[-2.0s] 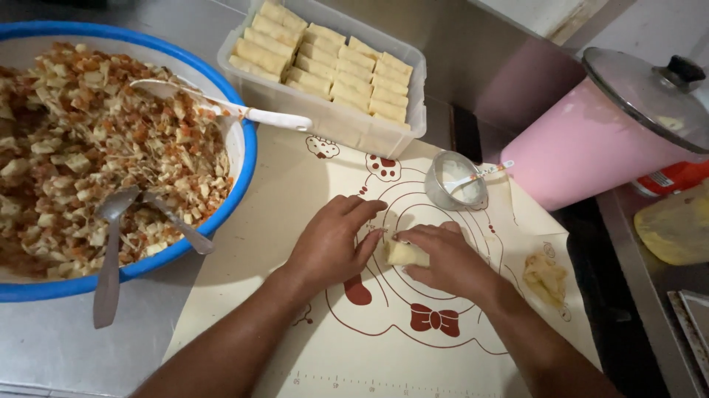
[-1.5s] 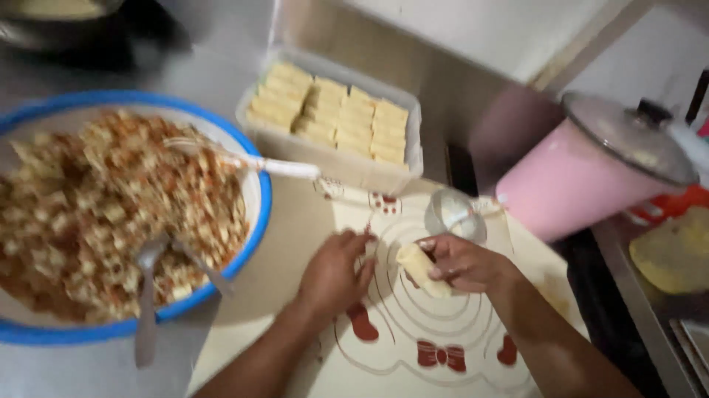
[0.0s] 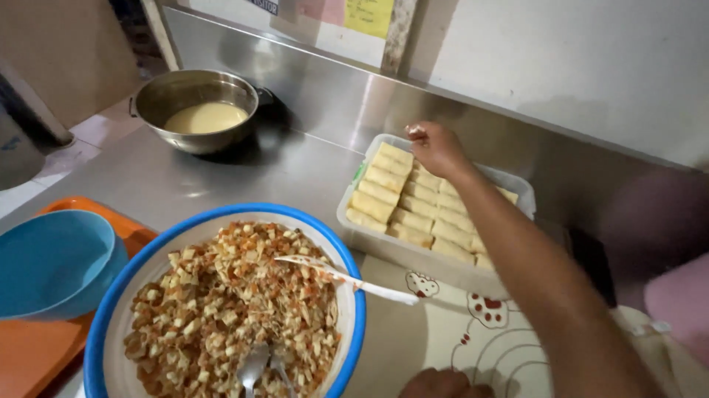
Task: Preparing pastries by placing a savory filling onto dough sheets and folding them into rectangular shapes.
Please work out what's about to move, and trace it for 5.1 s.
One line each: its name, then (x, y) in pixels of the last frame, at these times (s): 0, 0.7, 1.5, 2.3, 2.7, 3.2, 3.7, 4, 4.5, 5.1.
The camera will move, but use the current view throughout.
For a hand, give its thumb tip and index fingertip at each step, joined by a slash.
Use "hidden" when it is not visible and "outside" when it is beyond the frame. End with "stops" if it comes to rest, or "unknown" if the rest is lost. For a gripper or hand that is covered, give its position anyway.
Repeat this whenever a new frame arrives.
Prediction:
left hand: outside outside/(486, 394) outside outside outside outside outside outside outside outside
right hand: (415, 143)/(407, 132) outside unknown

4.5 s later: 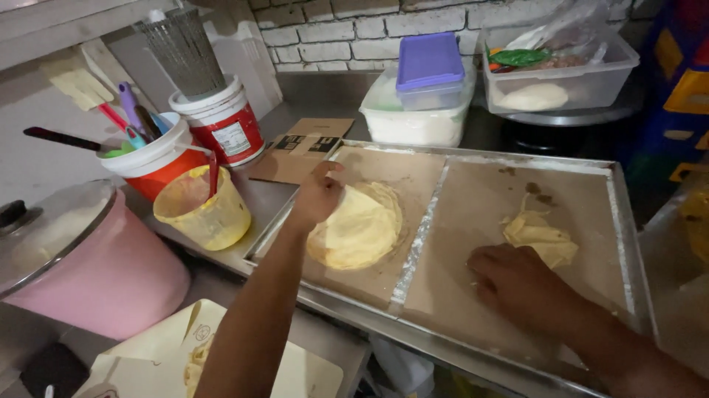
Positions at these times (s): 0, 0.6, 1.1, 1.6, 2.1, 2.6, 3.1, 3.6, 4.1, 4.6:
thin round dough sheet: (359, 221) (323, 188) (308, 148) (314, 397) outside outside outside outside outside outside
left hand: (335, 184)/(340, 172) (285, 131)/(282, 117) (277, 91)/(279, 76) (220, 397)/(251, 339) outside outside outside outside outside outside
right hand: (480, 284)/(478, 281) (480, 290)/(474, 278) (487, 287)/(488, 292) (378, 360)/(352, 379) outside outside outside outside outside outside

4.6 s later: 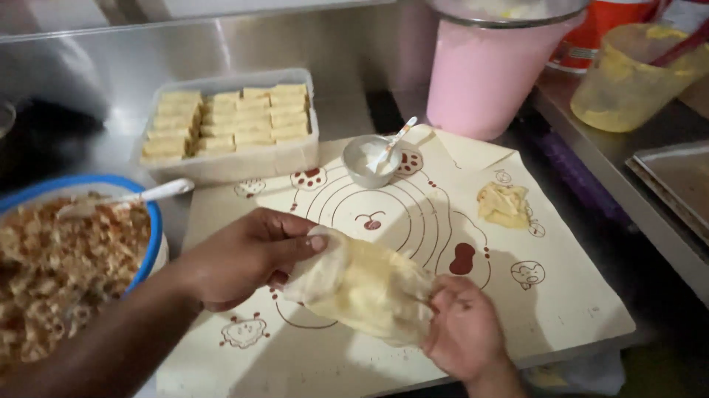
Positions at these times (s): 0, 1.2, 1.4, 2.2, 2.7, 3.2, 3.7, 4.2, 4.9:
thin round dough sheet: (363, 287) (410, 257) (390, 261) (423, 276) (388, 270) (371, 296) (395, 312) (395, 322) (368, 301)
left hand: (325, 246)/(337, 259) (359, 251)/(362, 241) (351, 250)/(356, 217) (383, 290)/(408, 271) (353, 273)/(375, 241) (318, 315)/(351, 280) (354, 311)/(372, 274) (339, 322)/(357, 279) (320, 281)/(321, 242)
right hand: (440, 278)/(418, 281) (432, 232)/(398, 212) (427, 230)/(393, 212) (441, 250)/(400, 228) (420, 253)/(401, 249) (431, 280)/(409, 270) (429, 283)/(399, 285) (431, 288)/(406, 297) (368, 238)/(362, 243)

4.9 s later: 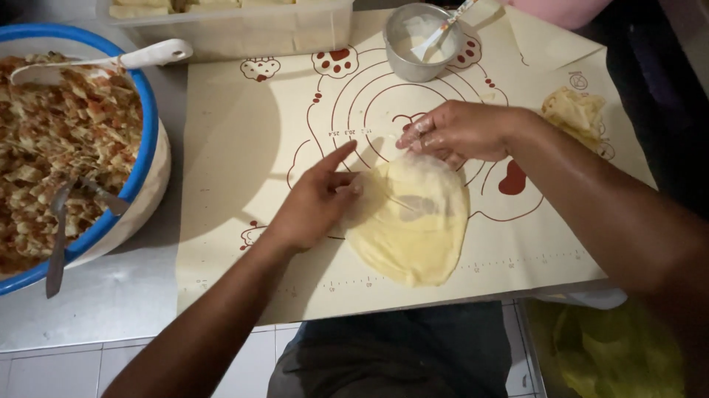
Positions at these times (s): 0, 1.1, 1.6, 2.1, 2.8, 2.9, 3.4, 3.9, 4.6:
thin round dough sheet: (410, 217) (406, 185) (403, 254) (446, 255) (406, 211) (407, 211) (404, 209) (403, 208) (398, 216)
left hand: (357, 191)/(356, 146) (454, 237)/(458, 246) (447, 232)/(448, 244) (486, 218)/(498, 218) (445, 271)/(437, 271) (445, 267)/(436, 265) (449, 275)/(440, 257) (445, 262)/(437, 262) (411, 263)/(408, 247)
right hand: (414, 145)/(403, 150) (570, 315)/(548, 297) (545, 332)/(526, 299) (537, 325)/(527, 298) (466, 274)/(459, 261) (463, 273)/(456, 261) (459, 252)/(451, 250) (462, 255)/(455, 245) (501, 250)/(490, 229)

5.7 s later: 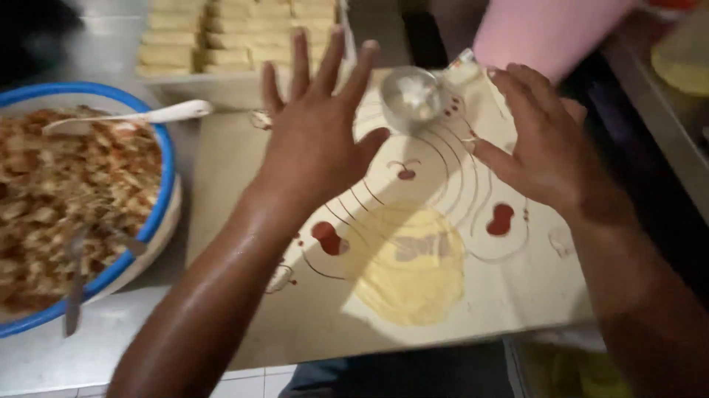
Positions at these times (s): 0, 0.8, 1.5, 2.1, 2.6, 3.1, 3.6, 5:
long metal spoon: (75, 279) (8, 282) hidden hidden (21, 232) outside outside outside
smaller metal spoon: (124, 240) (120, 198) (117, 166) (119, 167) (109, 177) (117, 184) (131, 166) (124, 198)
left hand: (389, 138)/(370, 49) (86, 291)/(83, 276) (61, 227)/(92, 222) (65, 266)/(99, 258) (37, 218)/(49, 201) outside outside outside
right hand: (478, 152)/(495, 80) (137, 226)/(115, 229) (159, 141)/(149, 152) (154, 144)/(157, 158) (146, 155)/(149, 166) (149, 166)/(149, 165) (162, 153)/(170, 154) (149, 196)/(157, 198)

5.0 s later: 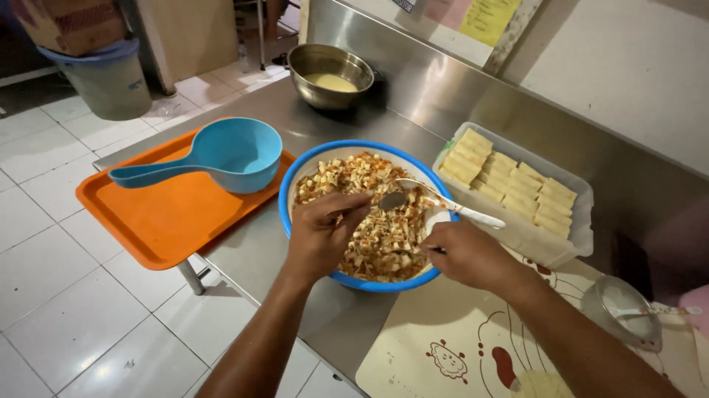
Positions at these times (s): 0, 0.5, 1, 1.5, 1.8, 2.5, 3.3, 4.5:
long metal spoon: (368, 206) (368, 199) (364, 187) (351, 189) (349, 184) (342, 184) (344, 185) (348, 180)
smaller metal spoon: (421, 248) (414, 258) (485, 240) (444, 218) (423, 207) (397, 221) (412, 261) (443, 247)
left hand: (368, 208)/(372, 196) (361, 199)/(366, 186) (350, 198)/(348, 188) (344, 193)/(339, 184) (338, 190)/(334, 177) (329, 189)/(325, 174) (330, 191)/(327, 175) (334, 193)/(328, 182)
right hand: (428, 255)/(428, 257) (429, 252)/(422, 259) (503, 243)/(500, 247) (418, 231)/(403, 220) (435, 211)/(423, 202) (420, 224)/(407, 219) (422, 258)/(421, 265) (464, 244)/(455, 247)

